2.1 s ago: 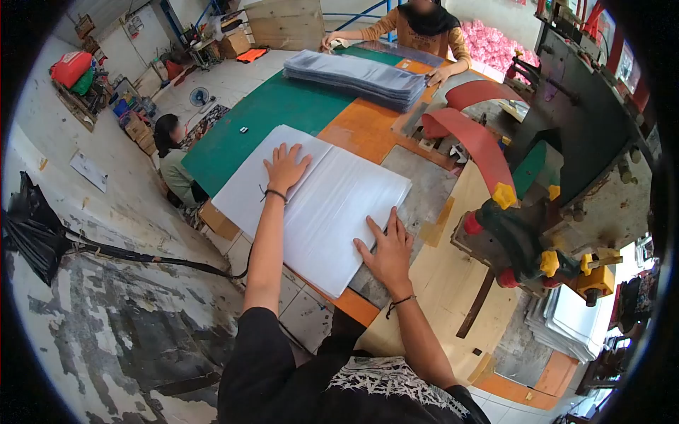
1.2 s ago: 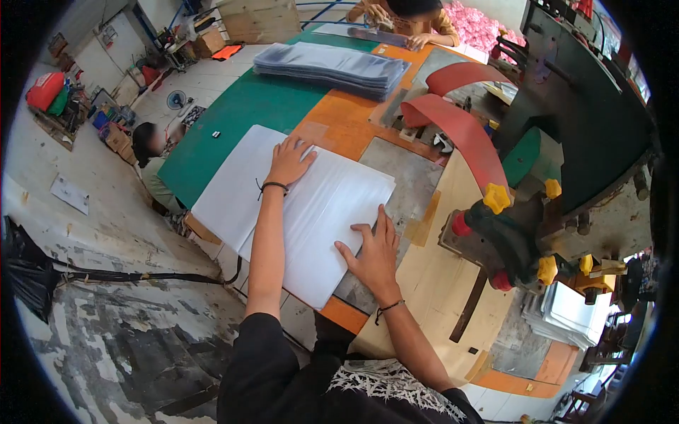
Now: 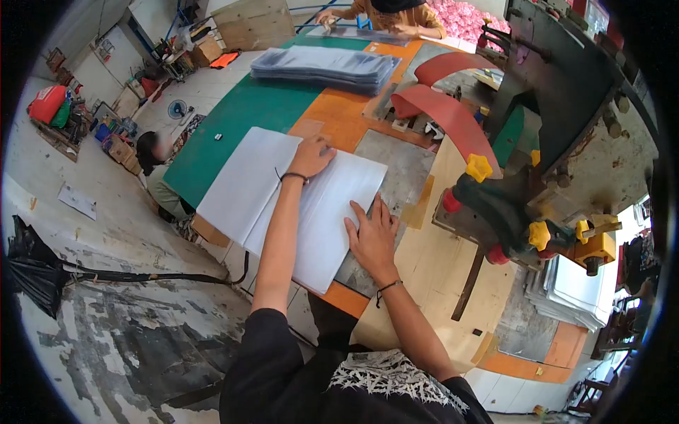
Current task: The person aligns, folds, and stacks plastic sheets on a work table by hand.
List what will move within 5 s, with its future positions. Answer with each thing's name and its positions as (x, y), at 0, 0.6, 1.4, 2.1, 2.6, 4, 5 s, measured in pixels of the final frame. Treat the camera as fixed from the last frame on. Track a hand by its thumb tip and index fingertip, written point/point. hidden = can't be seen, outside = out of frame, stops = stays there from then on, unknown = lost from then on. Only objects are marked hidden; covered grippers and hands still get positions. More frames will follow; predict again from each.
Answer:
left hand: (334, 150)/(331, 146) (366, 170)/(354, 157) (257, 207)/(229, 206) (213, 212)/(208, 211) (212, 212)/(209, 214) (337, 273)/(323, 258) (335, 273)/(323, 259)
right hand: (350, 222)/(356, 205) (348, 222)/(357, 203) (349, 222)/(356, 205) (348, 223)/(356, 205) (350, 223)/(356, 206) (589, 294)/(600, 283) (559, 290)/(562, 284)

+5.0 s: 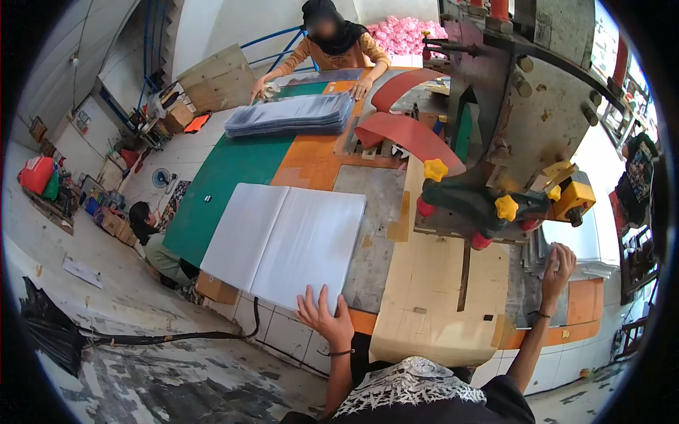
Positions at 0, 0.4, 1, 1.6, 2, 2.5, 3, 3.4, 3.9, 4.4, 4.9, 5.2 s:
white creased plastic sheet: (581, 228) (589, 234) (583, 252) (567, 292) (559, 291) (552, 303) (515, 387) (518, 314) (351, 280) (285, 249) stops
left hand: (339, 299)/(325, 288) (342, 301)/(327, 291) (496, 354)/(501, 344) (521, 316)/(521, 301) (518, 311)/(518, 305) (512, 321)/(513, 307) (496, 387)/(528, 387) (420, 345)/(426, 339) (230, 322)/(229, 311) (230, 246)/(214, 242) (227, 233)/(213, 230) (228, 231)/(214, 227)
right hand: (555, 252)/(556, 246) (570, 270)/(570, 266) (590, 297)/(587, 291) (552, 334)/(566, 318) (559, 322)/(569, 311) (600, 312)/(598, 319) (508, 392)/(504, 385) (587, 375)/(592, 360) (468, 302)/(478, 272) (356, 245)/(357, 238) (355, 238)/(361, 227) (355, 235)/(362, 226)

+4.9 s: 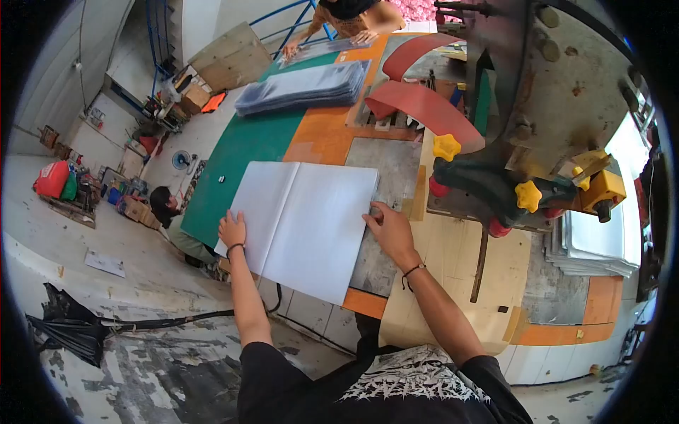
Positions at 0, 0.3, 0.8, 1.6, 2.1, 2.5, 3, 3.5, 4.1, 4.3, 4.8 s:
white creased plastic sheet: (603, 228) (603, 228) (603, 228) (603, 228) (609, 231) (587, 259) (546, 301) (550, 323) (509, 399) (518, 320) (307, 233)
left hand: (241, 213)/(228, 210) (242, 211)/(228, 208) (281, 211)/(262, 196) (360, 258)/(349, 245) (444, 325)/(452, 321) (485, 362)/(499, 342) (506, 327)/(509, 324) (506, 346)/(512, 336) (468, 366)/(488, 364) (429, 330)/(441, 317) (204, 234)/(203, 223)
right hand: (366, 218)/(373, 205) (366, 214)/(375, 204) (362, 216)/(372, 208) (625, 255)/(622, 247) (567, 269)/(583, 248) (551, 326)/(553, 317) (565, 346)/(565, 333) (561, 333)/(579, 328) (568, 384)/(572, 375) (584, 376)/(588, 364) (428, 287)/(425, 288)

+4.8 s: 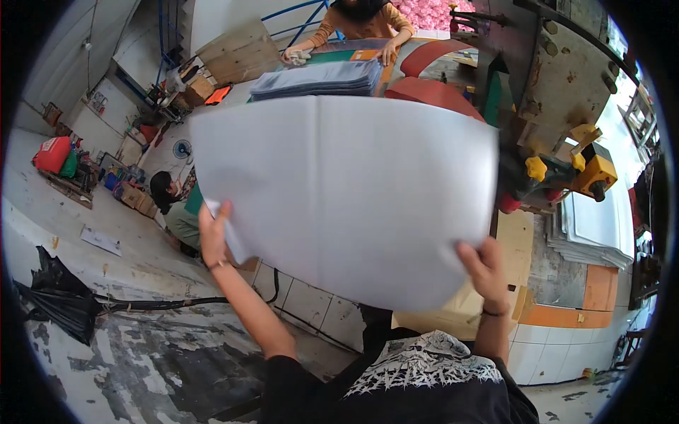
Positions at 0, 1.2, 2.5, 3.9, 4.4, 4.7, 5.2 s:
white creased plastic sheet: (342, 196) (310, 210) (313, 206) (312, 205) (311, 201) stops
left hand: (226, 200)/(223, 191) (251, 193)/(236, 193) (328, 152)/(323, 146) (327, 151)/(323, 147) (329, 159)/(326, 149) (362, 253)/(355, 242) (365, 263)/(361, 259)
right hand: (457, 246)/(451, 250) (362, 220)/(372, 198) (369, 215)/(375, 197) (347, 244)/(349, 218) (350, 246)/(353, 220) (371, 234)/(369, 223) (626, 228)/(633, 216)

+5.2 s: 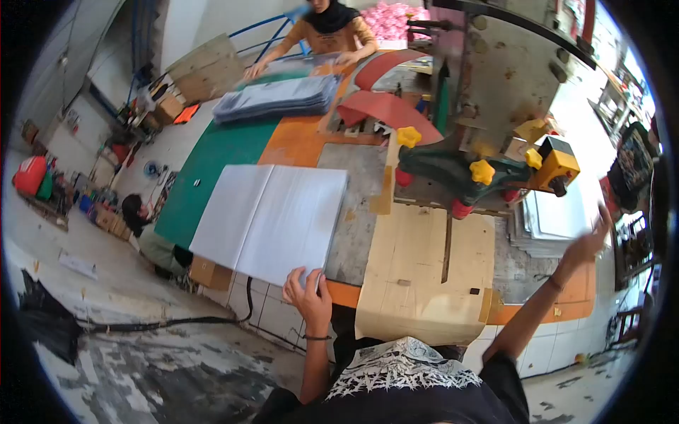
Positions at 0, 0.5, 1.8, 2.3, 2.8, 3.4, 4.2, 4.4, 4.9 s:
white creased plastic sheet: (560, 207) (576, 212) (523, 302) (523, 299) (522, 352) (443, 245) (274, 226) stops
left hand: (322, 278)/(317, 273) (374, 279)/(373, 273) (477, 319)/(484, 317) (477, 325)/(485, 319) (467, 352)/(492, 349) (316, 277)/(317, 271) (205, 229)/(196, 227) stops
right hand: (595, 219)/(602, 206) (536, 259)/(554, 221) (529, 304)/(553, 295) (571, 322)/(572, 325) (532, 360)/(534, 356) (533, 298)/(540, 278) (311, 243)/(321, 250) (316, 239)/(325, 237) (323, 235)/(329, 211)

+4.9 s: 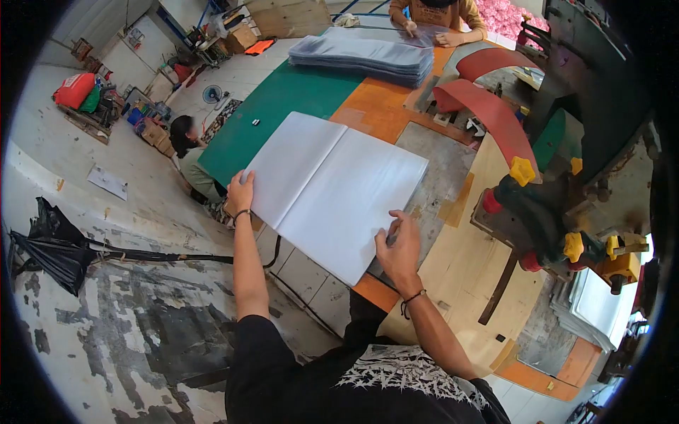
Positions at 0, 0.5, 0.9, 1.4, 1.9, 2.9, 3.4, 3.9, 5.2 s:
white creased plastic sheet: (603, 299) (603, 299) (603, 299) (603, 299) (603, 299) (612, 290) (614, 289) (589, 315) (528, 386)
left hand: (253, 172)/(242, 170) (250, 172)/(241, 170) (280, 208)/(269, 195) (371, 272)/(357, 247) (369, 270)/(362, 248) (369, 269)/(355, 244) (370, 266)/(353, 242) (491, 370)/(502, 359) (488, 393)/(507, 399)
right hand: (384, 229)/(399, 206) (370, 230)/(372, 210) (378, 227)/(378, 209) (378, 229)/(384, 209) (507, 409)/(509, 397) (573, 310)/(596, 297) (598, 316)/(601, 309) (553, 377)/(559, 372) (510, 381)/(509, 370)

